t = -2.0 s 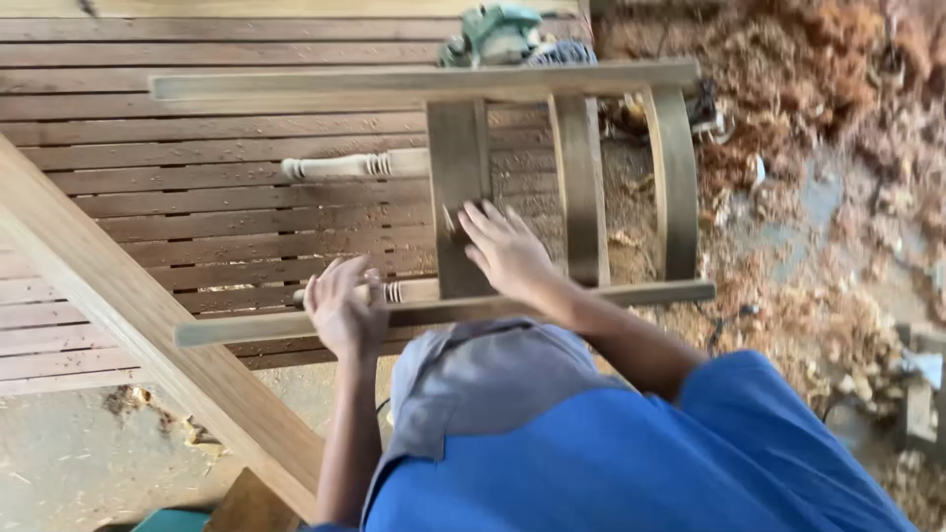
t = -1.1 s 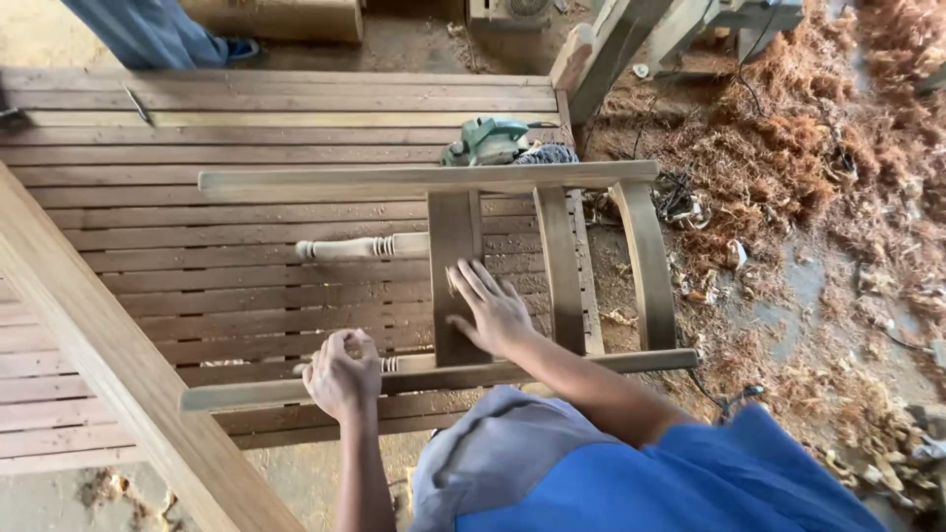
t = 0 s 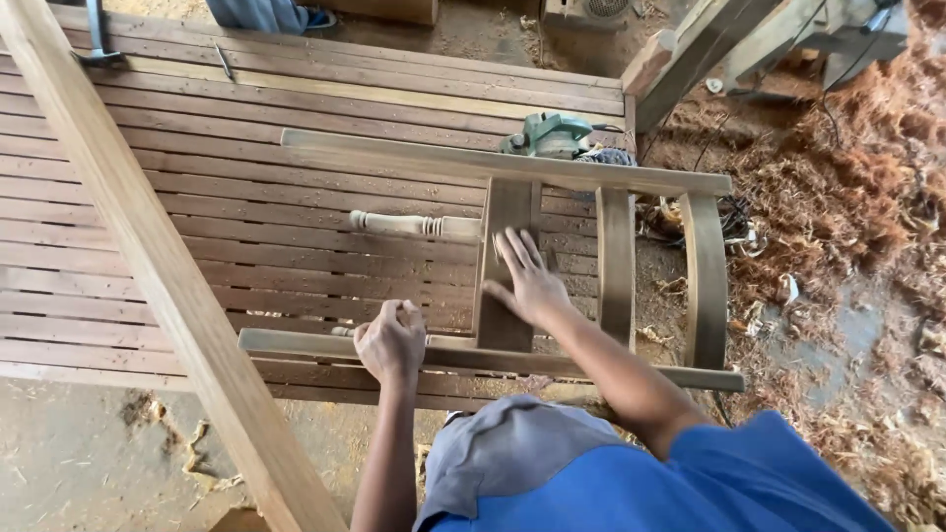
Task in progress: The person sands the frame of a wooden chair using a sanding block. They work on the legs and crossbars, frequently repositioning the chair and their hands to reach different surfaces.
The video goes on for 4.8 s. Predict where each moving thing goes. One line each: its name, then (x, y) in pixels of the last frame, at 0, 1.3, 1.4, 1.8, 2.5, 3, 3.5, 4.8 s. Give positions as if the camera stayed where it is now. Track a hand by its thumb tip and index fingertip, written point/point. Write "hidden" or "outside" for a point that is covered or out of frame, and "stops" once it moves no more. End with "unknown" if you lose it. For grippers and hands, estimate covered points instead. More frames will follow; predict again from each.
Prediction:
small brown sanding block: (507, 244) (518, 233) (511, 199) (505, 228) (512, 261) (529, 260) (522, 244) (511, 279)
right hand: (482, 286)/(498, 237) (488, 268)/(500, 226) (483, 230)/(496, 193) (475, 266)/(495, 221) (485, 305)/(495, 254) (505, 304)/(522, 256) (493, 282)/(509, 236) (493, 320)/(499, 273)

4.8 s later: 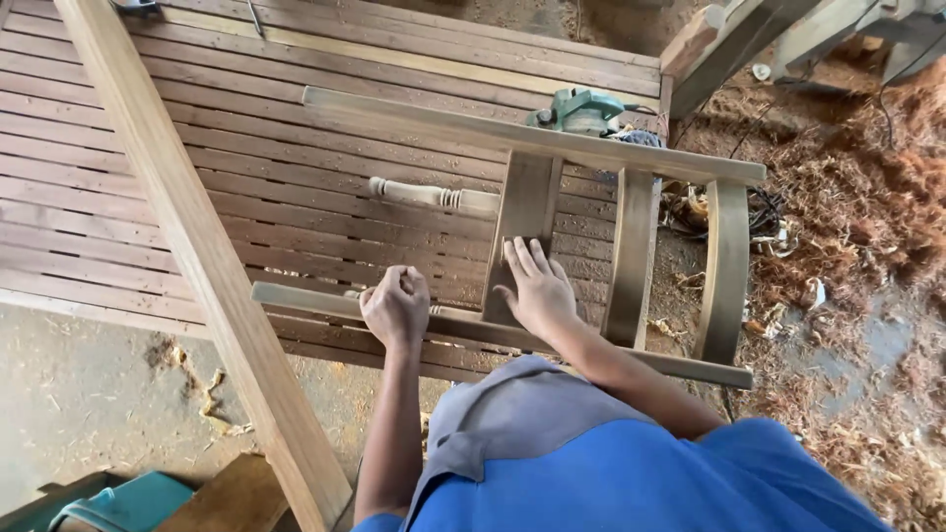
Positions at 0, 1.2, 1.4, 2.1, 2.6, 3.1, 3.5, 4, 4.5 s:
small brown sanding block: (519, 251) (531, 166) (521, 242) (657, 311) (649, 314) (644, 214) (645, 199) (629, 178) (631, 188)
left hand: (408, 273)/(410, 276) (409, 274)/(410, 280) (408, 274)/(409, 280) (566, 212)/(553, 173) (555, 308)/(555, 274) unknown
right hand: (497, 290)/(507, 244) (499, 202)/(512, 164) (502, 277)/(503, 236) (642, 315)/(658, 300) (642, 311)/(646, 303) (631, 226)/(630, 227) (623, 205)/(632, 206) (622, 183)/(628, 185) (616, 191)/(625, 195)

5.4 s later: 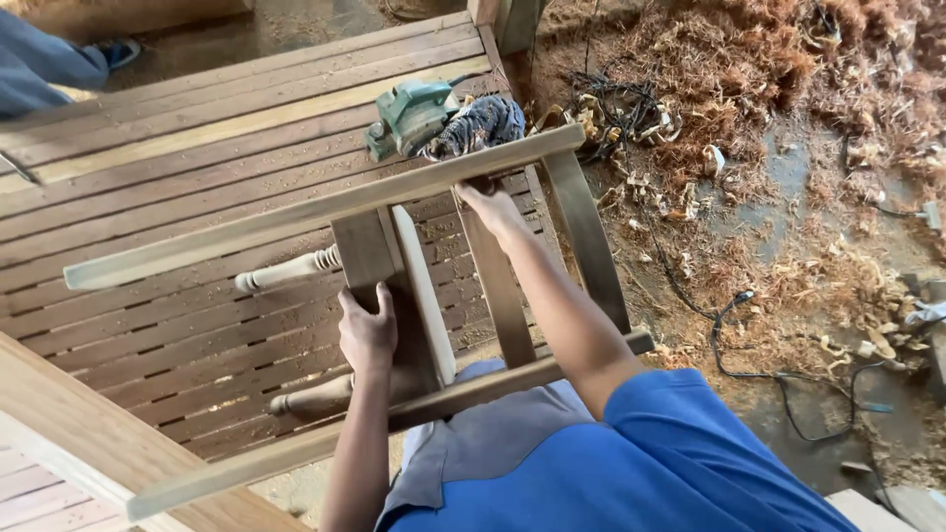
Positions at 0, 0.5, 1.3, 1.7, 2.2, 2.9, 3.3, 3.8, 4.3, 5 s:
small brown sanding block: (477, 186) (484, 194) (489, 219) (493, 246) (494, 264) (512, 302) (623, 341) (664, 300) hidden hidden
left hand: (378, 285)/(352, 290) (379, 285)/(351, 290) (378, 287)/(353, 293) (379, 287)/(352, 293) (379, 284)/(355, 293) (380, 297)/(341, 289) (511, 275)/(477, 233) (576, 396)/(532, 346) (360, 406)/(354, 414) (137, 478)/(129, 487)
right hand: (450, 192)/(476, 203) (469, 203)/(483, 221) (468, 219)/(476, 228) (462, 238)/(471, 256) (468, 273)/(485, 264) (485, 313)/(507, 269) (624, 338)/(623, 328) (659, 297)/(666, 281) (535, 384)/(534, 378) (462, 411)/(460, 386)

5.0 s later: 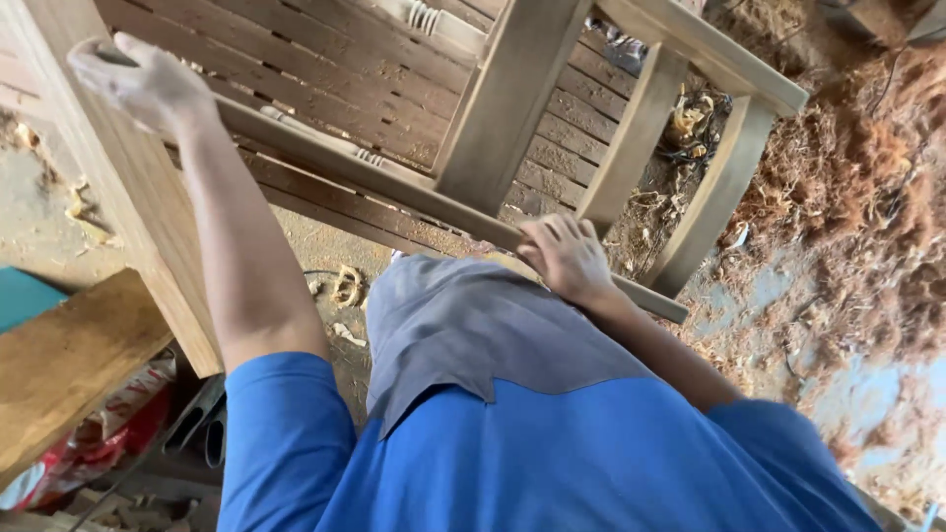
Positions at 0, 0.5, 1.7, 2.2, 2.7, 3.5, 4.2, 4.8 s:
left hand: (113, 47)/(93, 49) (111, 33)/(105, 35) (112, 37)/(105, 47) (102, 39)/(91, 39) (104, 35)/(97, 39) (99, 28)/(93, 39) (101, 39)/(96, 39) (104, 41)/(96, 43)
right hand: (519, 250)/(520, 229) (390, 207)/(383, 149) (557, 288)/(564, 239) (432, 240)/(422, 176) (487, 254)/(482, 199) (453, 241)/(452, 184) (442, 237)/(434, 179) (549, 282)/(560, 229)

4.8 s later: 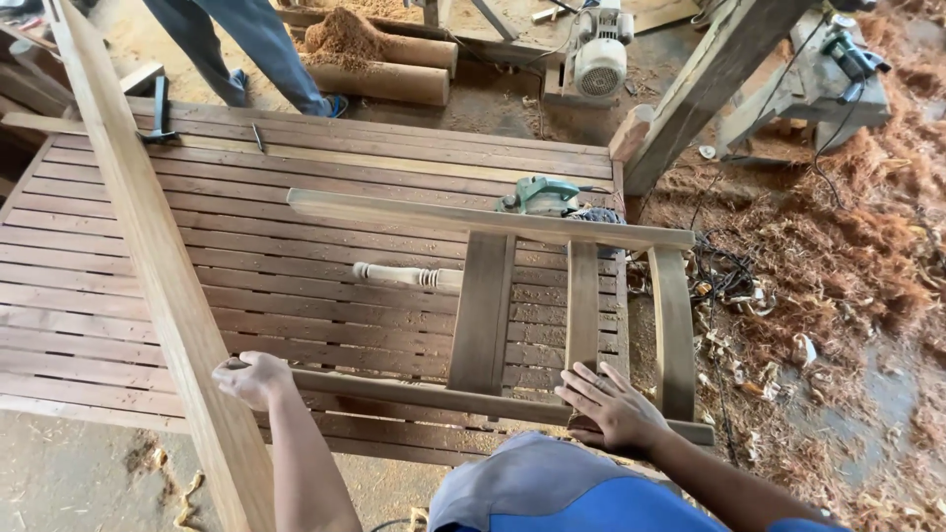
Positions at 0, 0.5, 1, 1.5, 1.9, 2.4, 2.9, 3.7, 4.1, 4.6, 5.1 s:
left hand: (241, 360)/(237, 362) (241, 359)/(234, 362) (231, 358)/(233, 361) (381, 353)/(359, 342) (498, 398)/(495, 379) (480, 401)/(483, 375) (350, 376)/(348, 350) (401, 373)/(390, 347) (362, 361)/(349, 338) (337, 363)/(332, 343) (348, 369)/(347, 351)
right hand: (567, 436)/(553, 387) (568, 435)/(556, 389) (480, 425)/(469, 377) (477, 434)/(457, 380) (525, 439)/(504, 363) (545, 433)/(535, 375) (542, 433)/(534, 380) (549, 406)/(547, 381) (551, 402)/(549, 383) (553, 399)/(550, 386) (556, 399)/(555, 395)

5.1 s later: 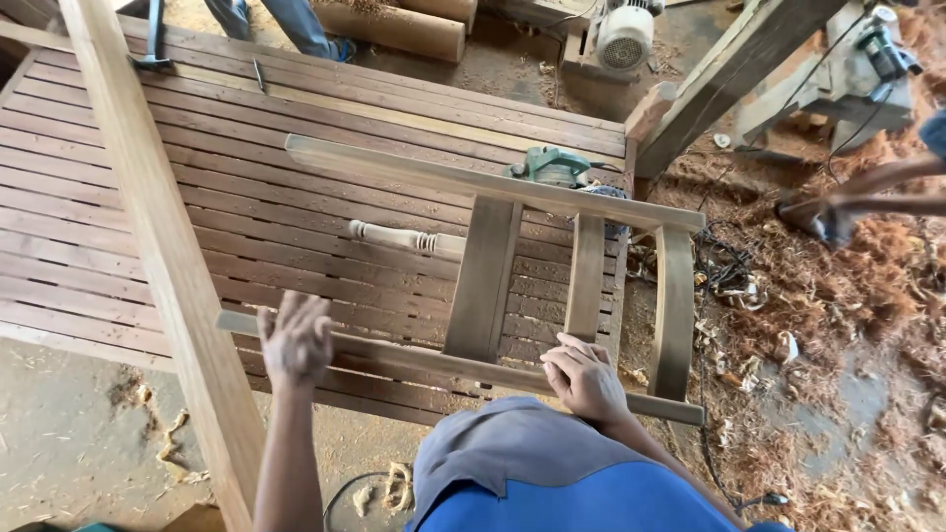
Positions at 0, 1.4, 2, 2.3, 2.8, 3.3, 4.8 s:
left hand: (339, 319)/(339, 300) (379, 335)/(373, 307) (358, 326)/(359, 306) (438, 349)/(437, 320) (432, 349)/(426, 351) (456, 355)/(435, 355) (429, 344)/(422, 309)

